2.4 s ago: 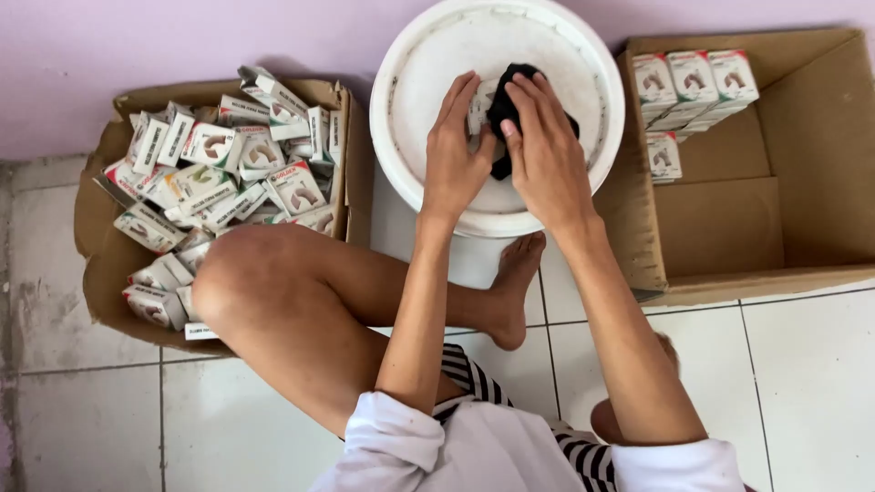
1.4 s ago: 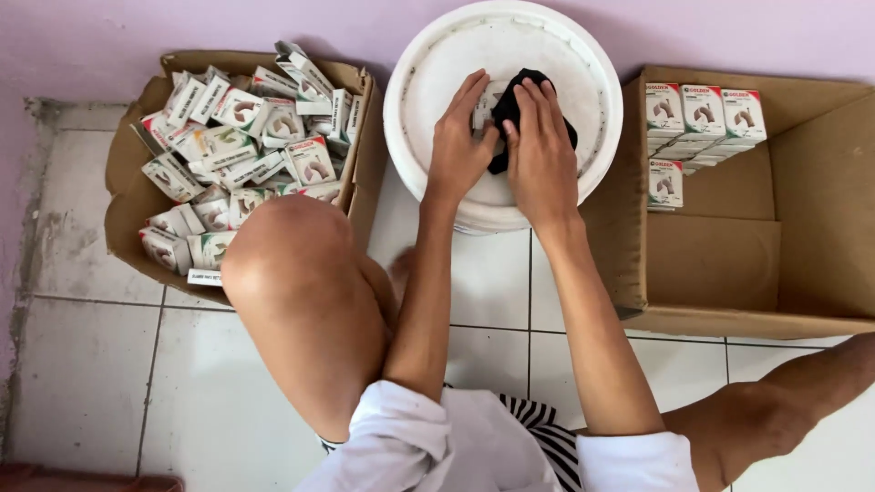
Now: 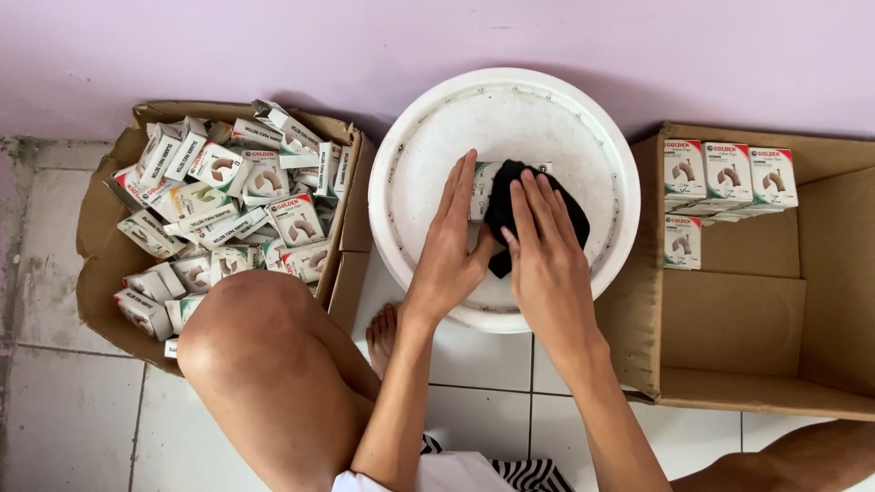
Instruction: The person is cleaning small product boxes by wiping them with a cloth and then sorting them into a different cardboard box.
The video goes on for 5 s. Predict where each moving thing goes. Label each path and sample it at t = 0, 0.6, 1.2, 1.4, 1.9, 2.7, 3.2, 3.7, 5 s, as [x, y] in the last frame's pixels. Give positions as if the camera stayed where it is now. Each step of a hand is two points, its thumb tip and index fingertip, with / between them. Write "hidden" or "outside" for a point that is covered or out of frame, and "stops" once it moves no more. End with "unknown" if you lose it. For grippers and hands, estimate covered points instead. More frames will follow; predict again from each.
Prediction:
black cloth: [535, 217] [532, 214] [533, 179] [535, 185] [535, 228] [532, 202] [531, 176] [531, 206] [528, 182]
left hand: [484, 233]/[471, 153] [476, 216]/[475, 151] [477, 204]/[474, 140] [477, 201]/[474, 139] stops
right hand: [503, 229]/[512, 185] [503, 215]/[516, 176] [506, 173]/[517, 135] [504, 184]/[517, 145] [505, 235]/[516, 193] [505, 200]/[513, 162] [503, 164]/[514, 129] [504, 207]/[516, 164] [486, 175]/[505, 136]

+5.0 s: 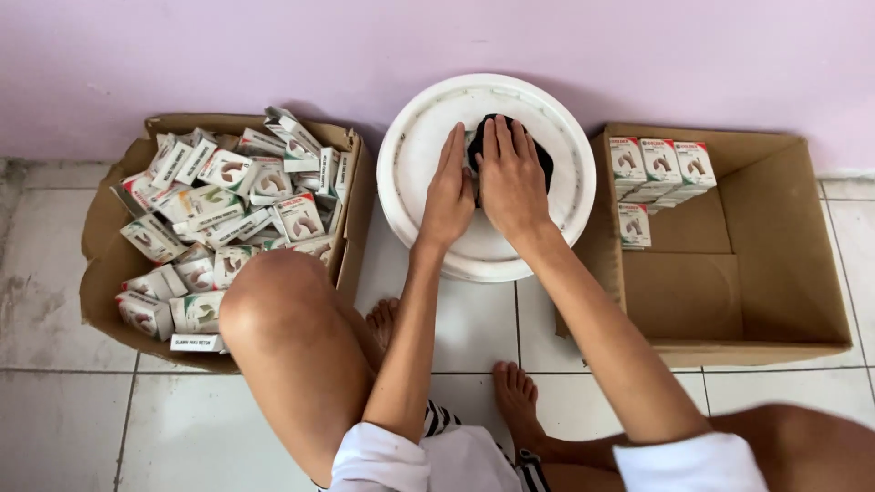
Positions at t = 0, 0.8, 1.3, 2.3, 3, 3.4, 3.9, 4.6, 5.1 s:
black cloth: [509, 157] [508, 175] [507, 156] [514, 177] [510, 158] [514, 177] [515, 197] [507, 138] [509, 154]
small white product box with red and green corners: [496, 154] [495, 154] [495, 151] [499, 155] [499, 151] [498, 152] [497, 155] [498, 137] [494, 140]
right hand: [475, 153]/[489, 121] [484, 173]/[488, 142] [489, 148]/[492, 119] [497, 176]/[504, 142] [488, 158]/[493, 125] [494, 184]/[495, 147] [496, 203]/[496, 167] [486, 131]/[487, 104] [489, 154]/[491, 125]

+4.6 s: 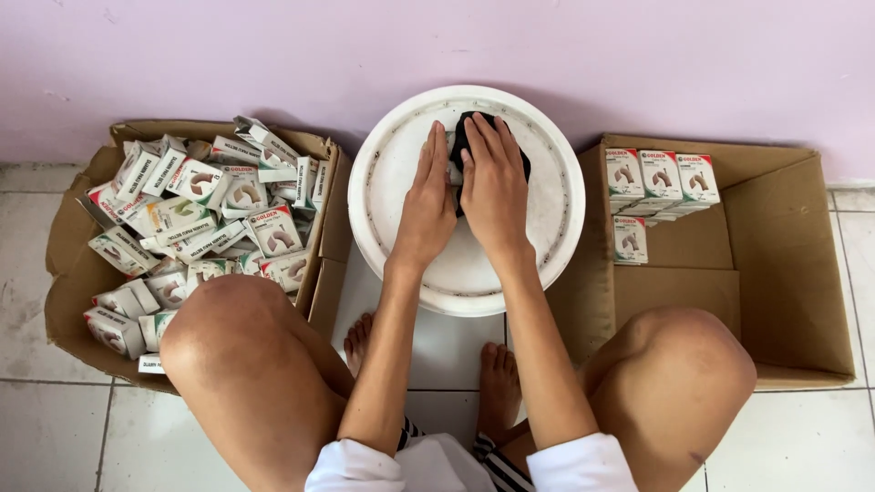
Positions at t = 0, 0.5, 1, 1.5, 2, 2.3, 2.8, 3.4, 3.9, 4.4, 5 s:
black cloth: [489, 159] [490, 178] [489, 201] [487, 160] [490, 181] [490, 203] [492, 156] [497, 192] [494, 174] [495, 181] [496, 205]
right hand: [466, 150]/[468, 121] [467, 177]/[470, 145] [465, 201]/[467, 167] [460, 149]/[463, 120] [470, 182]/[472, 148] [469, 207]/[471, 171] [471, 148]/[477, 116] [473, 196]/[481, 160] [472, 165]/[477, 135] [473, 180]/[482, 149] [474, 208]/[481, 171]

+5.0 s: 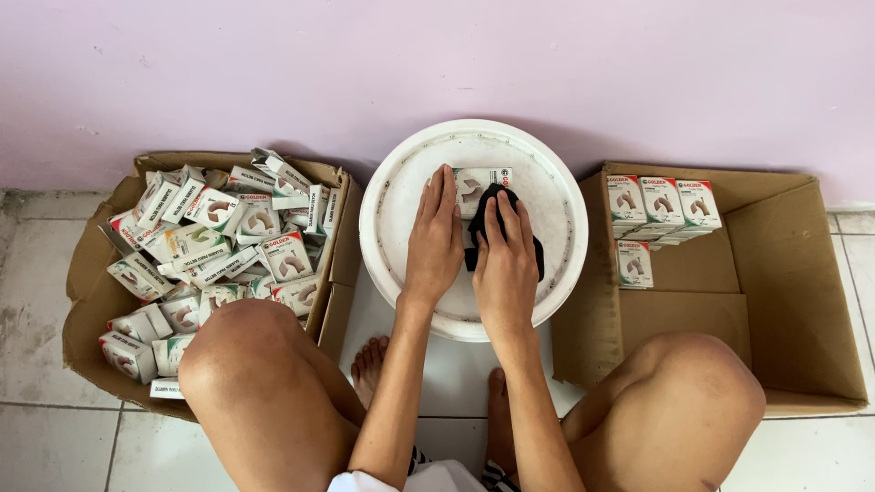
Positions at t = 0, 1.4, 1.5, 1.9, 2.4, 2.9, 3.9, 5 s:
black cloth: [503, 232] [499, 199] [498, 205] [500, 230] [491, 188] [490, 219] [482, 189] [489, 213]
left hand: [455, 211]/[450, 167] [458, 207]/[452, 166] [458, 206]/[451, 166] [447, 212]/[449, 167] [447, 215]/[445, 169] [442, 222]/[435, 167] [444, 217]/[427, 165] [444, 211]/[428, 160]
right hand: [482, 235]/[489, 200] [474, 193]/[482, 165] [475, 204]/[481, 174] [471, 231]/[475, 199] [455, 177]/[463, 151] [464, 227]/[462, 188] [452, 186]/[449, 154] [462, 209]/[456, 180]

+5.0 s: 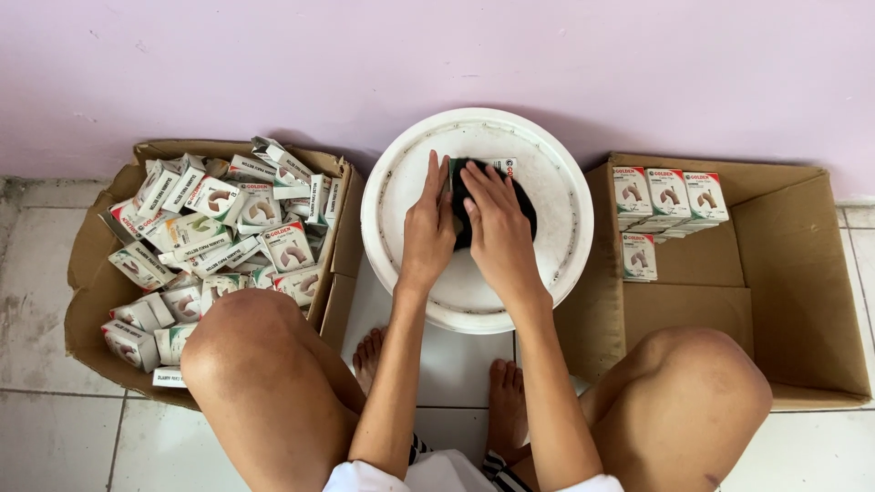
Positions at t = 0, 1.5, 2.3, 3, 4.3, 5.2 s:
black cloth: [492, 205] [499, 204] [500, 188] [502, 211] [501, 217] [499, 173]
right hand: [465, 200]/[459, 171] [479, 203]/[482, 172] [486, 185]/[497, 152] [486, 212]/[494, 181] [489, 221]/[497, 189] [477, 159]/[485, 138]

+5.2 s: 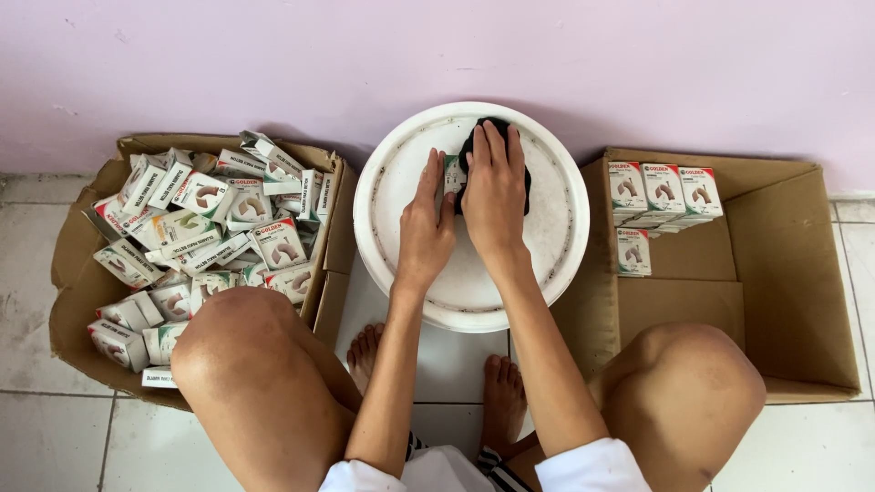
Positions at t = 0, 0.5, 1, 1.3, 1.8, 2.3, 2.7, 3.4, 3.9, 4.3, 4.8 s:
black cloth: [494, 167] [494, 210] [489, 196] [479, 165] [480, 192] [479, 230] [484, 186] [486, 170] [495, 215] [509, 240] [509, 241]
small white product box with red and green corners: [477, 182] [479, 182] [478, 183] [478, 181] [477, 185] [479, 186] [480, 184] [478, 181] [481, 186] [477, 190] [454, 163]
left hand: [449, 199]/[430, 150] [447, 199]/[431, 151] [442, 201]/[429, 150] [444, 202]/[431, 151] [438, 185]/[424, 151] [444, 201]/[424, 149] [441, 193]/[427, 147] [447, 199]/[432, 148] [447, 198]/[451, 151] [462, 227]/[443, 156] [470, 196]/[415, 150]
right hand: [471, 153]/[480, 131] [469, 217]/[472, 181] [460, 193]/[461, 164] [446, 151]/[449, 124] [444, 197]/[447, 162] [455, 238]/[453, 201] [457, 179]/[457, 149] [466, 164]/[472, 135] [488, 238]/[484, 194] [492, 249]/[489, 225] [489, 203]/[492, 194]

